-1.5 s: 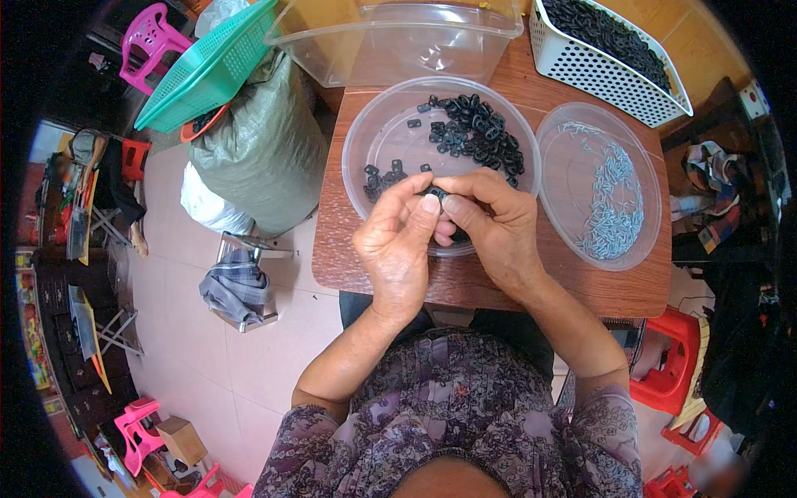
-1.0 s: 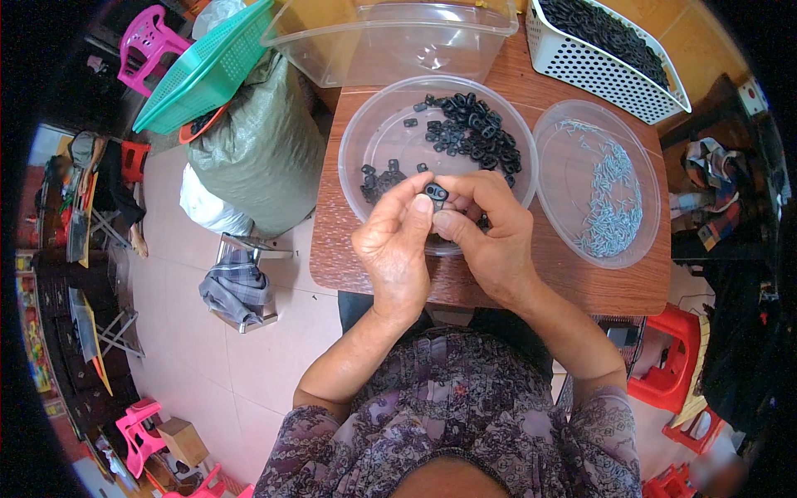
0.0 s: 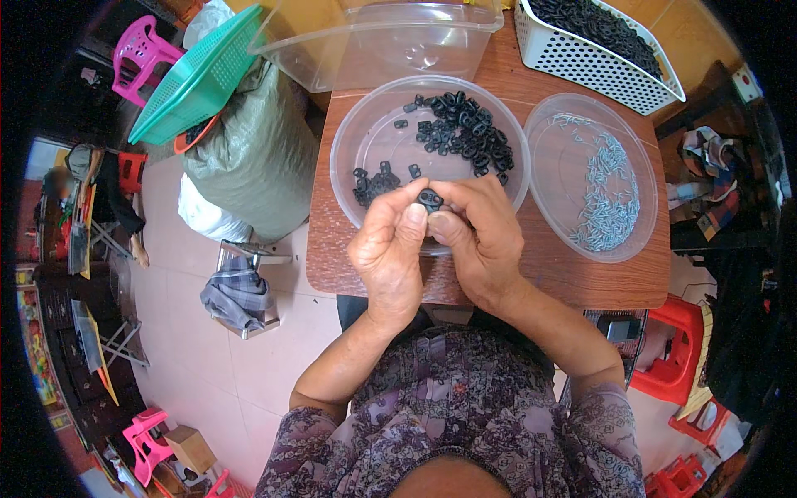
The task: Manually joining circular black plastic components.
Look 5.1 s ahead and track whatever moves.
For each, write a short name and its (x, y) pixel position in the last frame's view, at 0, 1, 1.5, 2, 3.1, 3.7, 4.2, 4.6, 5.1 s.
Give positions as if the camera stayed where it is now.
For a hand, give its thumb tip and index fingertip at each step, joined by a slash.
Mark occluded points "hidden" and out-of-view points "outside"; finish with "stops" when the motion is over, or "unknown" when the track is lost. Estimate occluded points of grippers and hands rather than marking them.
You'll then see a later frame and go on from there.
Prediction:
black oval plastic buckle: (430, 199) (447, 204) (543, 124) (607, 31) hidden hidden hidden hidden hidden
left hand: (424, 209)/(421, 186) (436, 210)/(439, 194) (401, 133)/(423, 106) (399, 124)/(420, 112) (401, 157)/(412, 147) (485, 435)/(493, 396) (473, 439)/(522, 391) (434, 136)/(451, 100) (415, 133)/(448, 117)
right hand: (436, 220)/(441, 189) (450, 219)/(453, 200) (554, 129)/(551, 118) (610, 26)/(610, 23) (612, 99)/(608, 86) (495, 400)/(480, 380) (482, 369)/(472, 350) (553, 261)/(564, 243) (536, 233)/(541, 224)

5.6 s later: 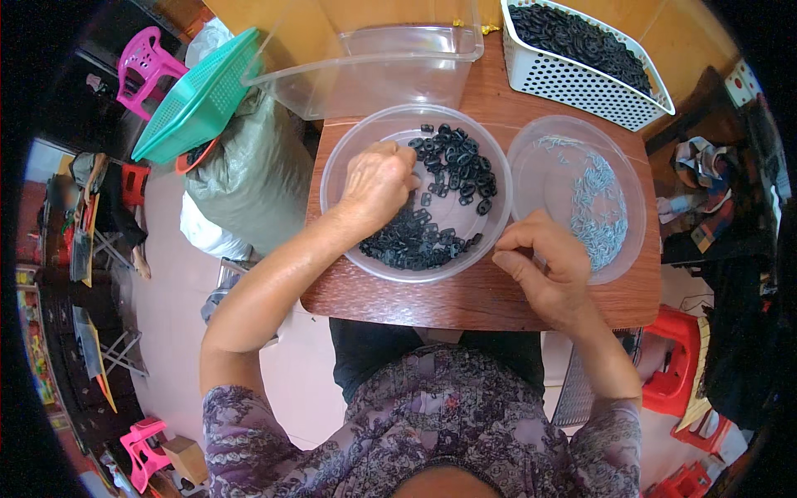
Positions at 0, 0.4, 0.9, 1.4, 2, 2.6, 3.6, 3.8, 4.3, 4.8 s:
small black plastic insert: hidden hidden hidden (400, 217) (407, 226) (416, 221) (408, 240) (405, 239) (411, 245) (405, 236)
small metal pin: hidden hidden hidden hidden hidden (527, 178) (417, 238) (416, 239) (417, 243) hidden
left hand: (413, 178)/(406, 167) (405, 190)/(406, 178) (385, 205)/(386, 198) (406, 221)/(406, 220) (414, 227)/(415, 227) (416, 223)/(421, 216) (409, 242)/(413, 234) (406, 242)/(411, 235) (408, 250)/(410, 244) (408, 238)/(412, 235)
right hand: (503, 258)/(509, 248) (509, 257)/(515, 250) (560, 186)/(562, 180) (553, 152)/(556, 151) (537, 147)/(544, 148) (535, 183)/(534, 179) (429, 242)/(427, 222) (428, 244)/(426, 221) (428, 245)/(422, 229) (418, 234)/(413, 224)

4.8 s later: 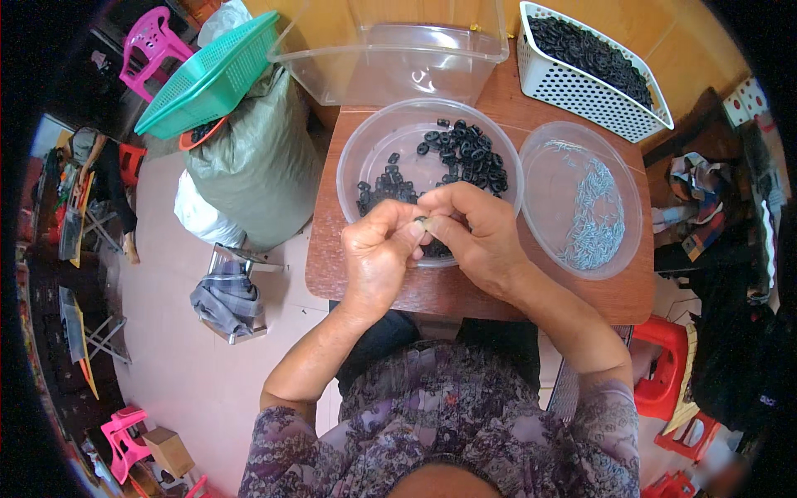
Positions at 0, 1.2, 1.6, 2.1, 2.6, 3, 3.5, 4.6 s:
small black plastic insert: (421, 220) (383, 191) (391, 188) (400, 194) (403, 200) (414, 217) (417, 217) (424, 215)
black oval plastic ring: hidden (414, 177) (406, 206) (417, 208) (428, 210) (436, 207) (431, 211) (427, 216)
left hand: (424, 222)/(428, 220) (387, 194)/(388, 187) (394, 195)/(390, 189) (399, 197)/(399, 193) (400, 203)/(401, 196) (411, 220)/(413, 205) (417, 225)/(416, 206) (423, 226)/(416, 199)
right hand: (435, 219)/(431, 208) (424, 185)/(429, 173) (409, 220)/(414, 206) (412, 237)/(410, 215) (437, 213)/(427, 199) (448, 203)/(436, 195) (442, 209)/(434, 199) (441, 216)/(434, 210)

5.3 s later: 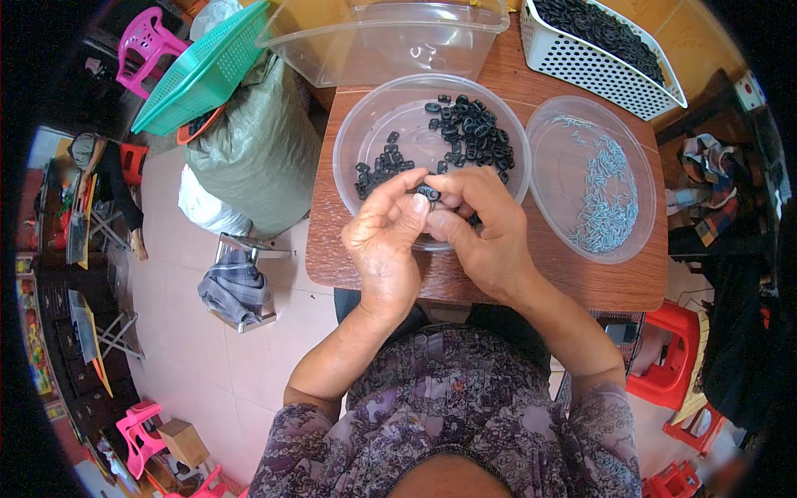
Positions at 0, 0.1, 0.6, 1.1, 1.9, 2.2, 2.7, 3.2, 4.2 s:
small black plastic insert: (427, 192) (429, 193) (439, 198) (440, 201) (437, 210) (438, 207) (440, 215) (440, 219) (601, 71)
black oval plastic ring: (428, 192) (431, 193) (439, 198) (440, 201) (437, 210) (438, 207) (440, 215) (440, 219) (601, 71)
left hand: (424, 197)/(420, 171) (426, 196)/(422, 172) (435, 214)/(429, 181) (439, 216)/(430, 182) (428, 223)/(424, 196) (429, 218)/(424, 192) (430, 226)/(425, 204) (427, 234)/(418, 212) (431, 138)/(431, 134)
right hand: (440, 216)/(440, 192) (438, 220)/(440, 193) (447, 221)/(447, 187) (446, 225)/(451, 191) (443, 226)/(450, 200) (440, 225)/(449, 195) (445, 226)/(448, 201) (442, 231)/(448, 201) (611, 73)/(608, 66)

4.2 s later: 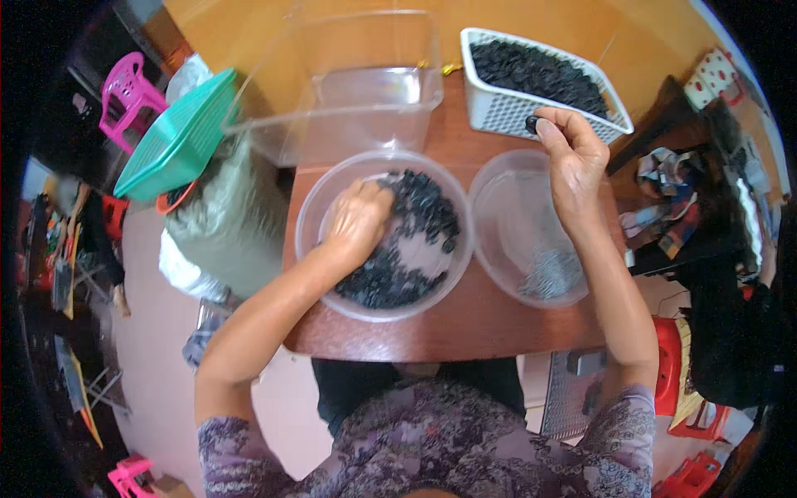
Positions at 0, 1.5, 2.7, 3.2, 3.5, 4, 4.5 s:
small black plastic insert: hidden (387, 251) (384, 266) (385, 263) (383, 263) (383, 261) (382, 269)
left hand: (382, 212)/(382, 209) (384, 257)/(387, 242) (380, 267)/(385, 259) (381, 266)/(386, 258) (380, 266)/(383, 257) (380, 262)/(383, 255) (379, 269)/(383, 262)
right hand: (543, 125)/(540, 117) (401, 261)/(401, 257) (490, 179)/(495, 178) (491, 177)/(496, 180) (497, 184)/(501, 186) (486, 190)/(491, 190) (407, 277)/(408, 267)

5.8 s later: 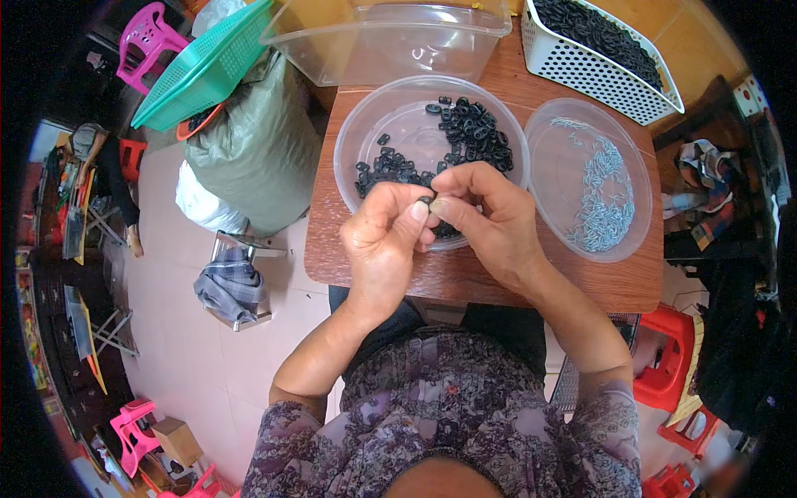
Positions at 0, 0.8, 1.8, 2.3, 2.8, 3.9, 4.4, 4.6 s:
small black plastic insert: (425, 200) (392, 174) (382, 172) (378, 172) (383, 171) (404, 185) (411, 186) (410, 184)
black oval plastic ring: hidden hidden (423, 133) (421, 145) (420, 189) (430, 195) (429, 201) (429, 201)
left hand: (424, 205)/(429, 200) (392, 176)/(393, 168) (380, 174)/(381, 164) (377, 175)/(381, 168) (378, 174)/(378, 164) (399, 192)/(399, 172) (412, 193)/(404, 175) (412, 191)/(401, 172)
right hand: (443, 203)/(443, 187) (448, 141)/(450, 139) (439, 136)/(436, 133) (428, 154)/(428, 140) (429, 199)/(425, 181) (441, 201)/(430, 189) (439, 203)/(429, 198) (440, 201)/(429, 198)

